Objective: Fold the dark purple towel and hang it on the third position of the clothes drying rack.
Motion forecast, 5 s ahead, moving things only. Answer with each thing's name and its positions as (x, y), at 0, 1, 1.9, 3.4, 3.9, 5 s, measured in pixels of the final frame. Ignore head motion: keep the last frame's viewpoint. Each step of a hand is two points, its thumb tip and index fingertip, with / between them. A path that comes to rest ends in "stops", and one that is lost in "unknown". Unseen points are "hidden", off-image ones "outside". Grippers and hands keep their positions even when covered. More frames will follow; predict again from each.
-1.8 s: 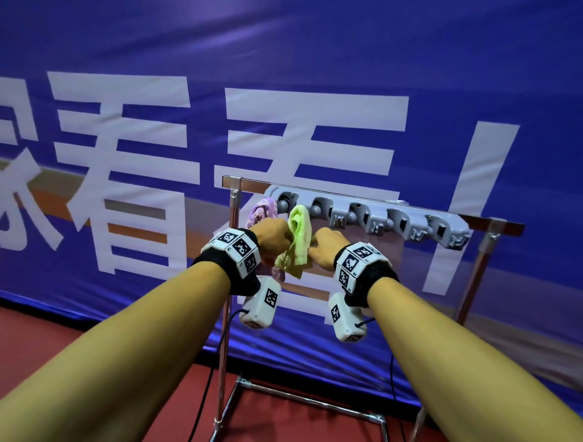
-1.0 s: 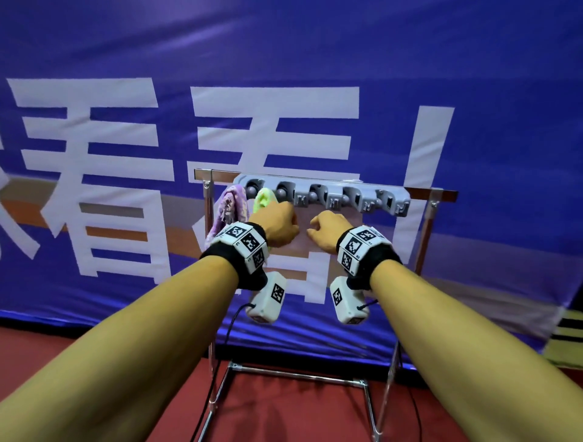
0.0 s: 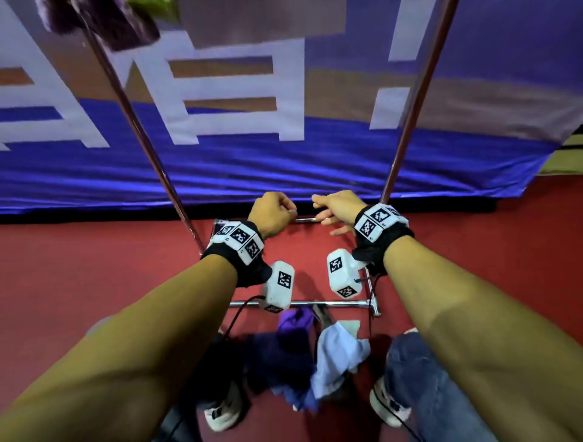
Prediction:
dark purple towel: (295, 326) (295, 326) (294, 314) (287, 270) (288, 265) (299, 263)
left hand: (292, 216)/(297, 217) (286, 305)/(286, 308) (289, 312)/(284, 317) (288, 237)/(297, 237) (292, 246)/(295, 238) (280, 244)/(280, 247)
right hand: (310, 197)/(311, 209) (298, 292)/(299, 306) (294, 310)/(296, 314) (290, 260)/(295, 249) (290, 254)/(295, 252) (289, 247)/(296, 233)

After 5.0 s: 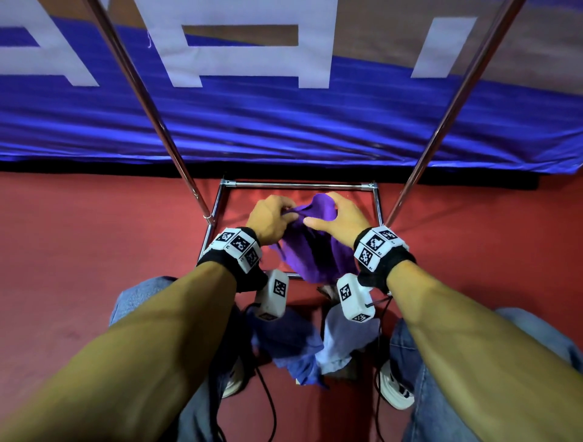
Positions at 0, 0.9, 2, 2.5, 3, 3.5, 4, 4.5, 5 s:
dark purple towel: (315, 241) (304, 231) (307, 246) (308, 246) (294, 236) (300, 237) (306, 236) (302, 236) (302, 244)
left hand: (295, 216)/(294, 220) (300, 202)/(295, 206) (307, 206)/(305, 208) (316, 204)/(313, 213) (280, 212)/(285, 209) (271, 208)/(276, 208) (286, 215)/(278, 213) (296, 206)/(282, 214) (296, 216)/(296, 213)
right hand: (305, 220)/(314, 204) (313, 215)/(319, 198) (304, 209)/(318, 221) (312, 206)/(323, 222) (329, 234)/(335, 224) (326, 218)/(333, 217) (332, 201)/(342, 207) (316, 209)/(328, 212) (324, 213)/(308, 213)

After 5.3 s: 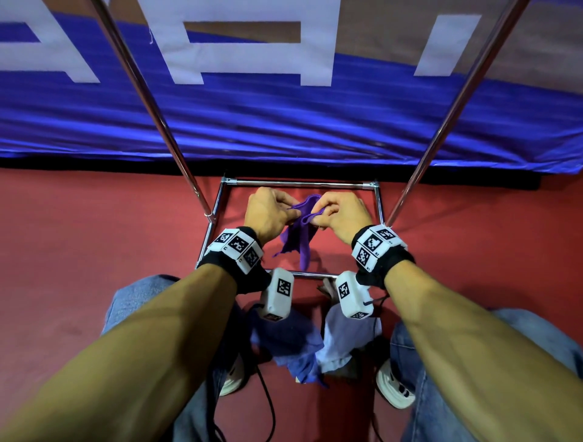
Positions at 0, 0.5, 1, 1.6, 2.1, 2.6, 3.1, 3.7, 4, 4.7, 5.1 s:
dark purple towel: (302, 230) (316, 254) (302, 233) (314, 232) (305, 226) (304, 230) (310, 234) (320, 238) (310, 237) (305, 196) (296, 79)
left hand: (297, 215)/(298, 210) (318, 212)/(313, 212) (299, 210)/(306, 206) (318, 224)/(306, 209) (306, 200)/(296, 211) (304, 210)/(299, 209) (308, 215)/(304, 199) (301, 203)/(303, 195) (307, 209)/(303, 216) (299, 152)/(291, 167) outside/(273, 30)
right hand: (312, 224)/(314, 217) (310, 215)/(317, 211) (313, 216)/(327, 211) (314, 206)/(319, 204) (312, 218)/(312, 218) (309, 214)/(314, 219) (319, 201)/(322, 204) (310, 214)/(310, 214) (306, 216)/(310, 221) (305, 160)/(315, 170) (311, 28)/(328, 8)

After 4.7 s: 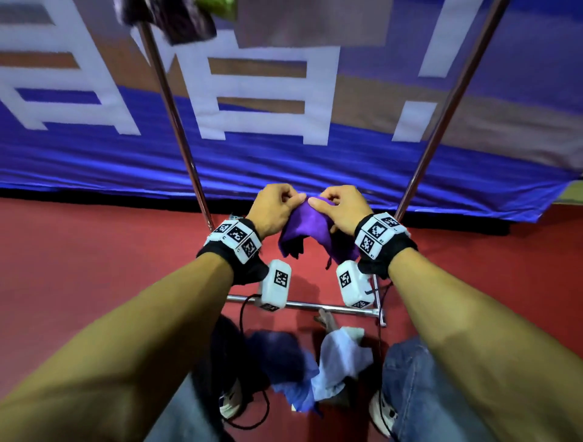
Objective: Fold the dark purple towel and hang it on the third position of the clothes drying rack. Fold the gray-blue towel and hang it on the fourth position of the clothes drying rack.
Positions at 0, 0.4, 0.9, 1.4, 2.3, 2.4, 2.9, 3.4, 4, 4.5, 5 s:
dark purple towel: (308, 226) (307, 154) (312, 42) outside outside outside outside outside outside stops
left hand: (304, 195)/(298, 206) (299, 111)/(294, 126) (278, 6)/outside outside outside outside outside outside outside (294, 120)/(299, 126) (303, 229)/(303, 230)
right hand: (308, 201)/(316, 208) (316, 125)/(326, 118) outside outside outside outside outside outside outside (323, 111)/(317, 113) (305, 224)/(306, 223)

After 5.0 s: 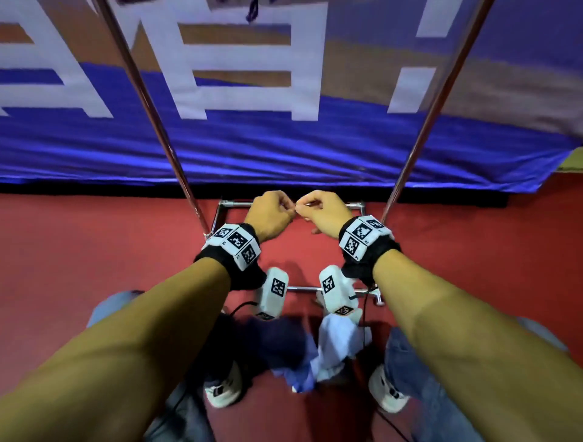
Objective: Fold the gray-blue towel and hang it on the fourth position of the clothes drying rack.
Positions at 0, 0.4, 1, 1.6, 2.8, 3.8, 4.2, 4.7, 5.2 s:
gray-blue towel: (276, 344) (276, 344) (276, 344) (286, 332) (303, 250) (307, 263) (298, 252) (305, 257) (297, 247)
left hand: (293, 213)/(294, 214) (295, 261)/(296, 264) (284, 318)/(286, 323) (288, 338)/(284, 340) (297, 227)/(301, 225) (290, 234)/(286, 235) (286, 225)/(278, 228) (300, 237)/(303, 228) (286, 225)/(286, 211)
right hand: (295, 208)/(296, 207) (298, 259)/(299, 258) (291, 305)/(291, 310) (293, 330)/(296, 333) (309, 229)/(310, 230) (301, 236)/(302, 238) (311, 231)/(317, 236) (302, 233)/(304, 234) (309, 235)/(315, 229)

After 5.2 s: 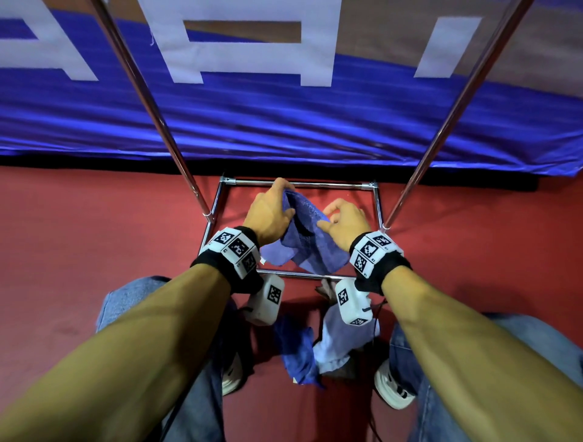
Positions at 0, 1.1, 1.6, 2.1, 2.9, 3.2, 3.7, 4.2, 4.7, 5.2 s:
gray-blue towel: (302, 237) (314, 248) (301, 239) (305, 254) (298, 243) (299, 246) (302, 236) (312, 239) (310, 239) (314, 248)
left hand: (290, 211)/(291, 194) (301, 225)/(308, 219) (278, 219)/(289, 216) (288, 221)/(291, 216) (302, 213)/(303, 212) (301, 208)/(303, 211) (312, 227)/(304, 210) (284, 210)/(286, 200) (286, 202)/(278, 208) (312, 231)/(297, 225)
right hand: (318, 222)/(324, 216) (306, 225)/(327, 227) (322, 227)/(321, 219) (319, 219)/(324, 220) (306, 215)/(306, 204) (312, 219)/(304, 207) (314, 222)/(302, 210) (316, 224)/(316, 220) (305, 234)/(314, 223) (309, 224)/(318, 231)

